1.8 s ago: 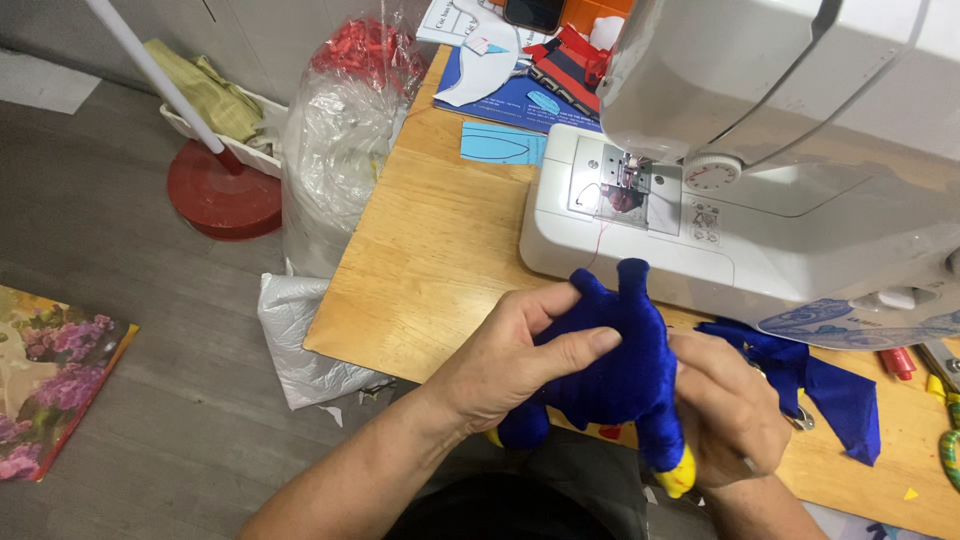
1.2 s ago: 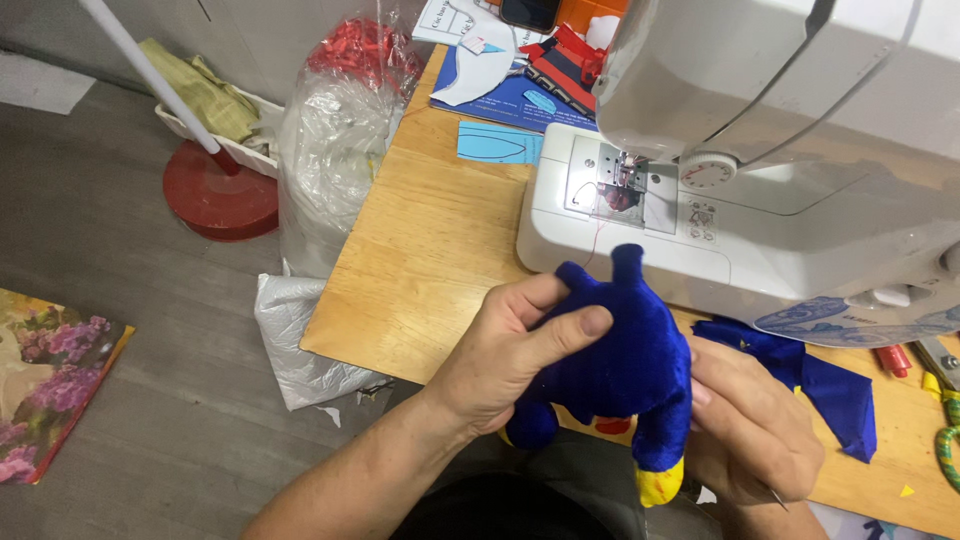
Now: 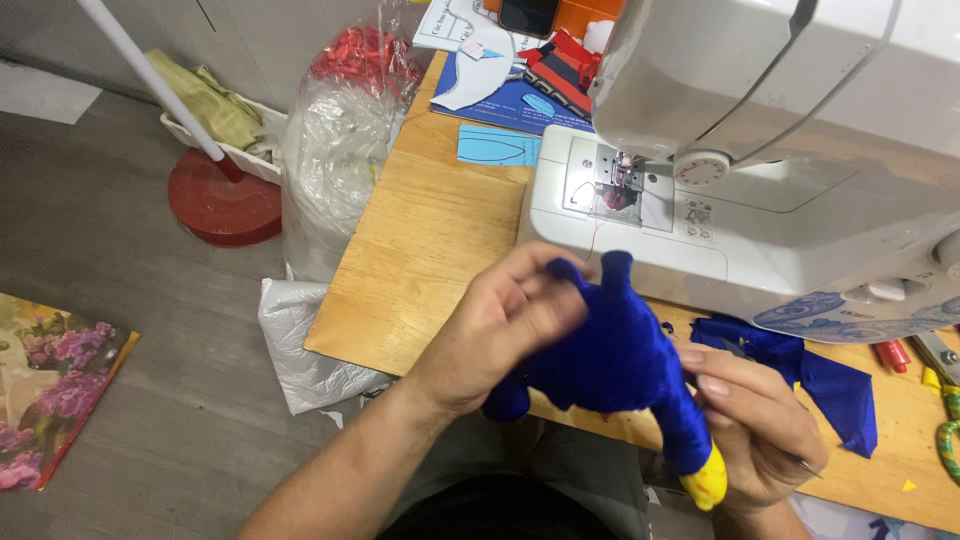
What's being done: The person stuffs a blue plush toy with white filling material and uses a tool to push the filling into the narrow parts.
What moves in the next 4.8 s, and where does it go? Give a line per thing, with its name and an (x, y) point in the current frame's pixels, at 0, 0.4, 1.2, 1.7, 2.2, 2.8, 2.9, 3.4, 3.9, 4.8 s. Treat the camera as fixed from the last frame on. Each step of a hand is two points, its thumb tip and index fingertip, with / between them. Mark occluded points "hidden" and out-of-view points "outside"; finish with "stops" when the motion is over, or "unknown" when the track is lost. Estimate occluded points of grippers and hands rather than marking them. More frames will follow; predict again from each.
blue plush toy with yellow tips: (603, 353) (592, 360) (602, 371) (608, 383) (610, 383) (606, 376) (604, 375) (595, 364) stops
dark metal tweezers: (735, 411) hidden hidden (747, 418) hidden hidden hidden hidden hidden (688, 455)
left hand: (579, 303)/(590, 270) (589, 318)/(568, 301) (597, 330)/(594, 309) (603, 349)/(601, 318) (614, 352)/(602, 320) (613, 348)/(601, 319) (616, 346)/(603, 315) (609, 334)/(607, 290) (602, 332)/(597, 320) (606, 326)/(605, 300)
right hand: (717, 409)/(705, 387) (649, 445)/(676, 419) (696, 470)/(690, 422) (763, 440)/(736, 419) (668, 443)/(677, 411) (712, 420)/(702, 395) (689, 419)/(692, 400) (640, 420)/(645, 396) (654, 403)/(649, 370) (637, 395)/(641, 374)

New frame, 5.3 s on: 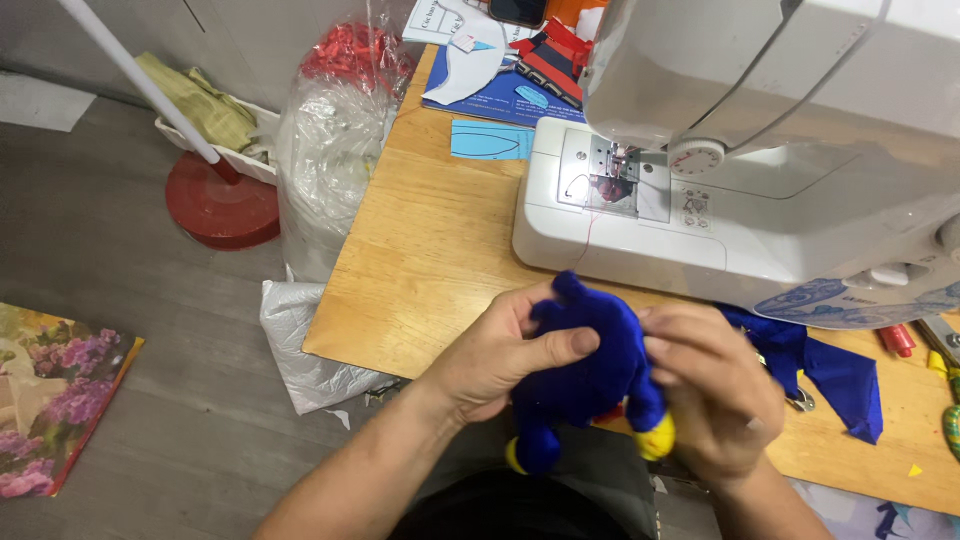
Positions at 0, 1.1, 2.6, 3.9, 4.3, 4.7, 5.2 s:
blue plush toy with yellow tips: (585, 360) (547, 336) (518, 282) (508, 313) (541, 320) (549, 335) (532, 350)
dark metal tweezers: hidden (668, 347) (533, 382) (550, 371) (563, 373) (602, 363) (616, 342)
thin red fabric strip: hidden hidden hidden hidden hidden (476, 313) (470, 281)
left hand: (591, 339)/(606, 311) (526, 382)/(533, 288) (510, 228)/(493, 175) (471, 342)/(488, 274) (483, 343)/(500, 309) (470, 293)/(520, 269) (476, 268)/(478, 272)
right hand: (663, 369)/(649, 351) (625, 363)/(634, 277) (517, 330)/(535, 302) (550, 319)/(549, 281) (577, 344)/(556, 291) (609, 323)/(583, 290) (588, 331)/(580, 325)

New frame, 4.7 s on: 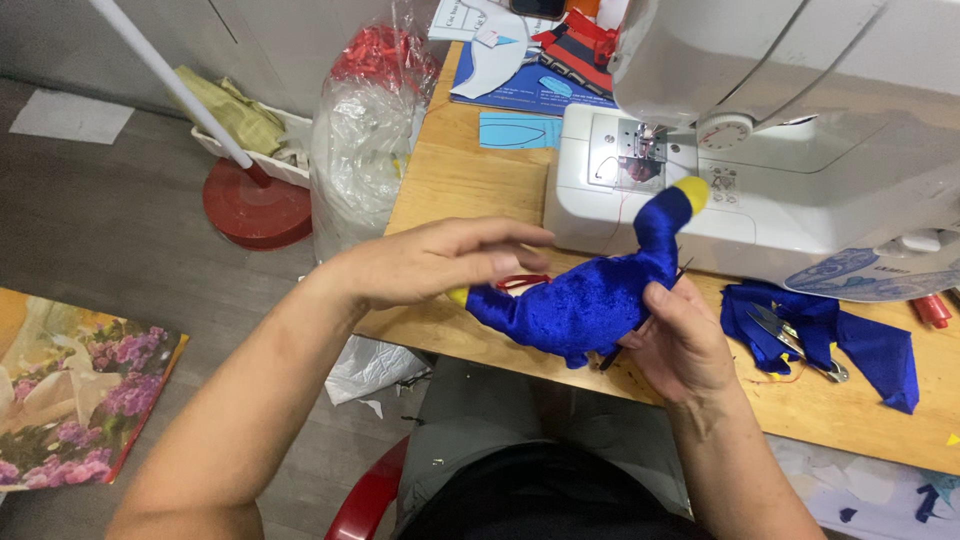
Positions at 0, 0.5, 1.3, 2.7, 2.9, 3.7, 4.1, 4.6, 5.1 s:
blue plush toy with yellow tips: (585, 305) (567, 323) (633, 334) (581, 332) (540, 314) (567, 276) (561, 270) (552, 262) (550, 255)
dark metal tweezers: (638, 327) (649, 309) hidden hidden (635, 331) (659, 295) stops
thin red fabric strip: (521, 280) (513, 253) (522, 308) (496, 301) (491, 290) (497, 274) (503, 277) (518, 286) (522, 289)
metal thread snips: (794, 342) (794, 342) (794, 342) (794, 342) (794, 342) (817, 310) (600, 283) (557, 253) (558, 255)
left hand: (516, 260)/(559, 240) (518, 241)/(519, 246) (536, 319)/(511, 312) (481, 275)/(474, 284) (474, 264)/(470, 272) (476, 259)/(491, 277) (485, 264)/(498, 279) (502, 279)/(509, 290) (506, 284)/(513, 294)
right hand: (643, 290)/(616, 262) (621, 303)/(612, 297) (662, 380)/(665, 306) (636, 362)/(626, 305) (655, 339)/(631, 314) (823, 321)/(823, 303) (618, 318)/(609, 272) (583, 275)/(552, 255) (574, 266)/(550, 262)

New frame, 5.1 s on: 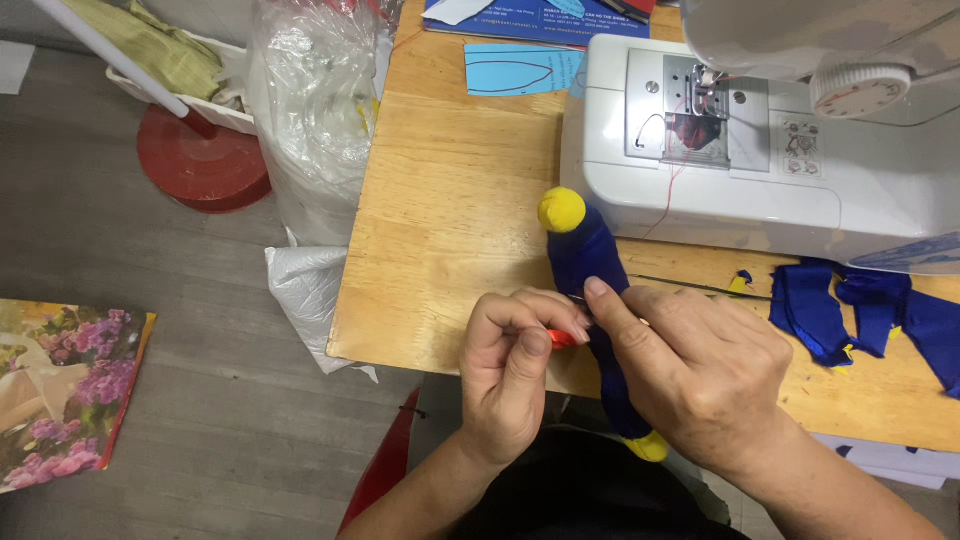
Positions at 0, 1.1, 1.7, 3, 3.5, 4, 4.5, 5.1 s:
blue plush toy with yellow tips: (594, 285) (586, 323) (668, 351) (715, 359) (749, 403) (732, 395) (706, 388) (736, 396)
thin red fabric strip: (558, 337) (494, 322) hidden hidden hidden (574, 310) stops
metal thread snips: (622, 312) (795, 331) stops
left hand: (534, 332)/(542, 338) (491, 323)/(484, 325) (478, 306)/(478, 297) (690, 476)/(700, 441) (710, 439)/(742, 411) (678, 418)/(713, 407) (714, 433)/(672, 363) (732, 435)/(717, 399)
right hand: (624, 294)/(591, 288) (631, 357)/(574, 355) (682, 400)/(654, 421) (738, 409)/(736, 320) (731, 431)/(732, 351) (729, 428)/(714, 345) (743, 401)/(712, 326) (728, 425)/(722, 334)

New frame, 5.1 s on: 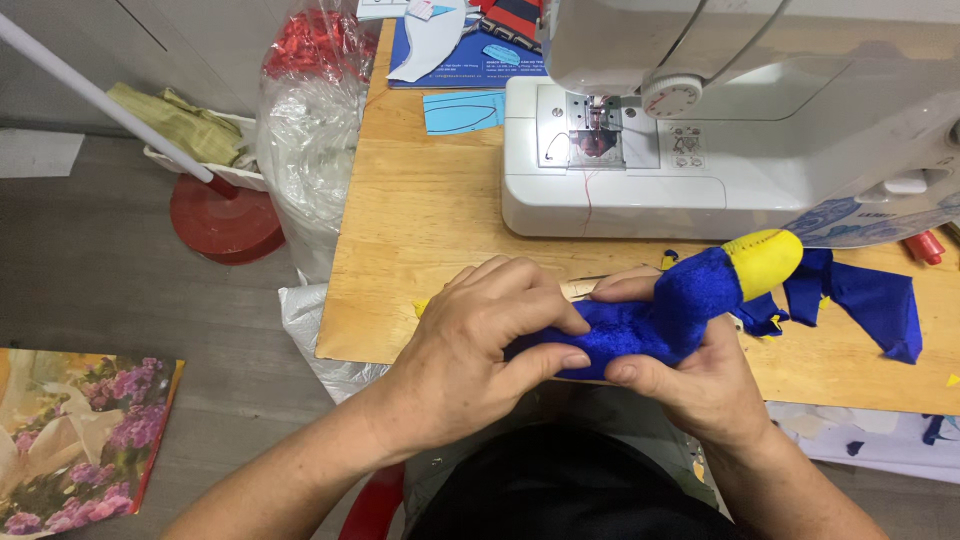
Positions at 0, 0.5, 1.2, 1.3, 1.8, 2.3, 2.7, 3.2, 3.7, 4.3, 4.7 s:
blue plush toy with yellow tips: (607, 336) (611, 340) (583, 353) (587, 355) (578, 335) (578, 311) (575, 301) (637, 318) (645, 333) (636, 332) (667, 343)
left hand: (587, 356)/(580, 333) (593, 340)/(577, 325) (542, 368)/(531, 317) (547, 346)/(536, 348) (461, 251)/(430, 204) (482, 260)/(470, 248) (442, 285)/(465, 232) (468, 309)/(449, 247) (462, 324)/(476, 304) (457, 332)/(447, 295) (440, 341)/(469, 344)
right hand: (613, 365)/(610, 296) (611, 371)/(605, 312) (634, 363)/(617, 318) (627, 369)/(611, 323) (650, 323)/(610, 285) (648, 313)/(625, 261) (652, 298)/(617, 244) (685, 385)/(689, 290) (702, 400)/(708, 306) (716, 387)/(716, 303) (741, 415)/(751, 324)

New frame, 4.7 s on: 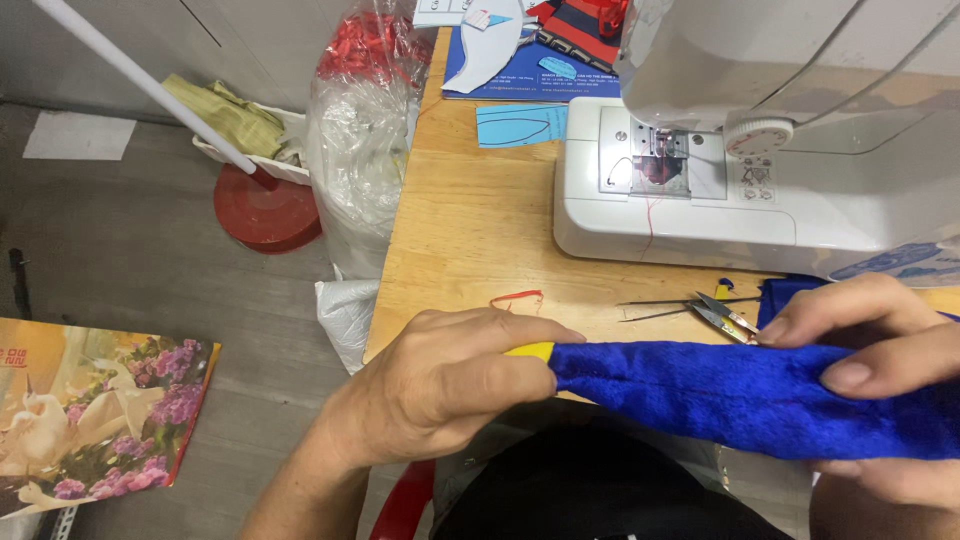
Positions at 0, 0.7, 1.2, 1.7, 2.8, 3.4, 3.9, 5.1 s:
blue plush toy with yellow tips: (758, 397) (752, 405) (634, 327) (629, 331) (653, 400) (623, 375) (632, 380) (643, 384)
thin red fabric strip: (516, 297) (516, 297) (516, 297) (516, 297) (516, 297) (546, 305) (598, 358) hidden
left hand: (520, 377)/(550, 383) (534, 380)/(570, 367) (519, 320)/(499, 227) (548, 314)/(562, 272) (489, 296)/(490, 294) (536, 312)/(537, 302) (598, 368)/(592, 364) (606, 380)/(592, 383)
right hand: (823, 472)/(847, 382) (823, 470)/(835, 399) (691, 356)/(678, 277) (750, 291)/(679, 275) (689, 439)/(664, 359) (630, 430)/(612, 341) (626, 436)/(614, 347) (635, 424)/(626, 353)

